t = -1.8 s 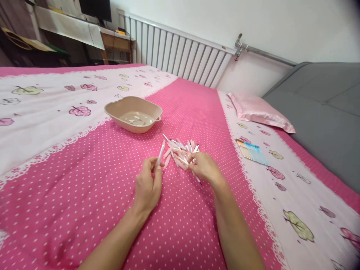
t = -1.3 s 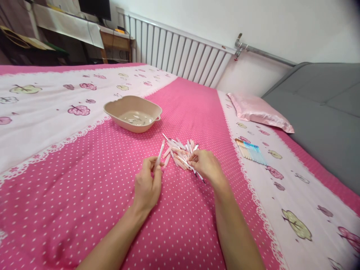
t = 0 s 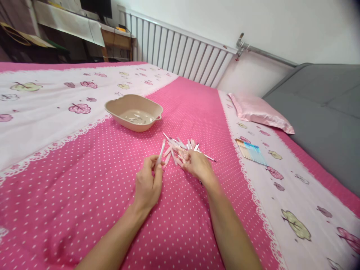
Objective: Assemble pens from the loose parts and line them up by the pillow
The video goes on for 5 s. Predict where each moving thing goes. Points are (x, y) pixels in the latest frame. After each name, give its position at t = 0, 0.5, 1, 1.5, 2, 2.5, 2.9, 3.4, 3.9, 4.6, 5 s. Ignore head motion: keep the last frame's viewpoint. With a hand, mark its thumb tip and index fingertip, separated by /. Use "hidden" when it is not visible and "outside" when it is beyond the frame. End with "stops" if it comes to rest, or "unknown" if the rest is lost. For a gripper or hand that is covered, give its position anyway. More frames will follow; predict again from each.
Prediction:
pink pen grip section with white refill: (159, 159) (160, 159) (161, 161) (162, 162) (162, 162) (162, 162) (163, 162) (163, 162) (166, 163) (169, 165) (170, 164)
left hand: (161, 164)/(161, 159) (161, 165)/(161, 160) (162, 166)/(163, 161) (163, 166)/(164, 161) (164, 167)/(164, 162) (163, 167)/(164, 162) (163, 167)/(164, 162) (164, 167)/(164, 162) (165, 169)/(166, 164) (167, 171)/(170, 165) (167, 171)/(170, 166)
right hand: (182, 163)/(186, 160) (188, 167)/(191, 168) (193, 156)/(192, 155) (197, 154)/(194, 150) (191, 165)/(187, 163) (188, 157)/(185, 157) (189, 167)/(187, 165) (186, 167)/(183, 164) (183, 152)/(181, 149) stops

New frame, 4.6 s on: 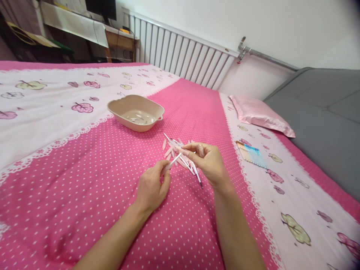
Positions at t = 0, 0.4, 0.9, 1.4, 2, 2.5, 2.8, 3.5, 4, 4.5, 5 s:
pink pen grip section with white refill: (170, 165) (170, 165) (171, 165) (170, 164) (176, 170) (175, 168) (166, 158) (164, 158) (165, 159) (167, 161) (168, 163)
pink pen barrel: hidden hidden hidden hidden hidden hidden (176, 164) (176, 162) (176, 167) (173, 170) (182, 152)
left hand: (168, 171)/(170, 166) (168, 171)/(170, 166) (169, 172)/(171, 166) (168, 171)/(170, 165) (175, 175)/(180, 169) (174, 173)/(178, 168) (167, 166)/(166, 160) (166, 164)/(165, 159) (167, 164)/(167, 160) (169, 166)/(169, 162) (171, 167)/(170, 163)
right hand: (184, 152)/(182, 150) (184, 152)/(182, 152) (185, 152)/(183, 152) (190, 146)/(191, 144) (174, 175)/(175, 170) (175, 173)/(176, 167) (183, 168)/(185, 166) (186, 168)/(187, 163) (183, 173)/(188, 166) (176, 175)/(173, 173) (187, 149)/(185, 155)

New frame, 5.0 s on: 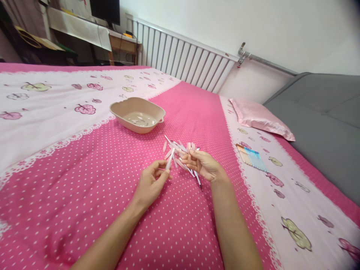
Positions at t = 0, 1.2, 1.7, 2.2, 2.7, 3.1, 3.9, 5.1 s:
pink pen grip section with white refill: (169, 164) (176, 169) (175, 169) (174, 170) (176, 171) (176, 174) stops
pink pen barrel: (183, 154) (185, 146) (184, 146) (183, 147) (184, 148) stops
left hand: (171, 169)/(170, 165) (180, 177)/(177, 173) (179, 174)/(178, 171) (179, 177)/(175, 173) (180, 177)/(178, 174) (178, 175)/(183, 179) (182, 180)/(177, 177) (177, 175)/(181, 180)
right hand: (188, 151)/(186, 157) (179, 153)/(180, 154) (177, 159)/(176, 154) (174, 161)/(179, 157) (176, 162)/(176, 155) (179, 163)/(175, 153) (175, 166)/(178, 158) (179, 162)/(175, 154)

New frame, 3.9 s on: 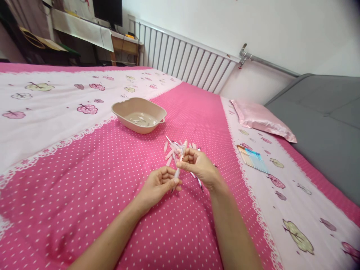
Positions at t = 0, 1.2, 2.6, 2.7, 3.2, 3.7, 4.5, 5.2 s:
right hand: (176, 166)/(179, 158) (180, 163)/(176, 154) (181, 162)/(176, 151) (180, 161)/(176, 152) (178, 163)/(177, 152) (177, 163)/(175, 153) (178, 163)/(176, 154) (177, 160)/(173, 151)

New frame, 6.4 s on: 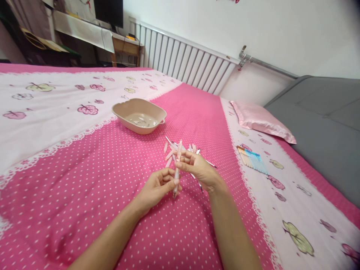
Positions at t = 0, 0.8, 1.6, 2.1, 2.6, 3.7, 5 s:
pink pen grip section with white refill: (177, 176) (177, 177) (175, 175) (175, 174) (175, 172) (170, 167) (191, 157)
pink pen barrel: (179, 151) (178, 151) (183, 147) (183, 147) (182, 148) (176, 145) (196, 137)
left hand: (182, 180)/(180, 180) (182, 181)/(179, 180) (174, 172)/(184, 174) (177, 174)/(182, 176) (179, 177)/(180, 178) (177, 177)/(173, 171) (176, 173)/(165, 158)
right hand: (175, 166)/(173, 154) (174, 167)/(172, 155) (178, 161)/(174, 151) (177, 161)/(174, 151) (176, 162)/(174, 153) (171, 164)/(171, 152) (185, 168)/(189, 166)

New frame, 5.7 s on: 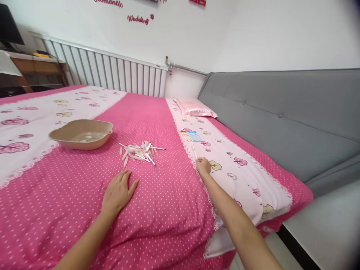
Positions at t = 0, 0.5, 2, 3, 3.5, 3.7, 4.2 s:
left hand: (137, 180)/(132, 172) (133, 184)/(130, 176) (130, 184)/(130, 178) unknown

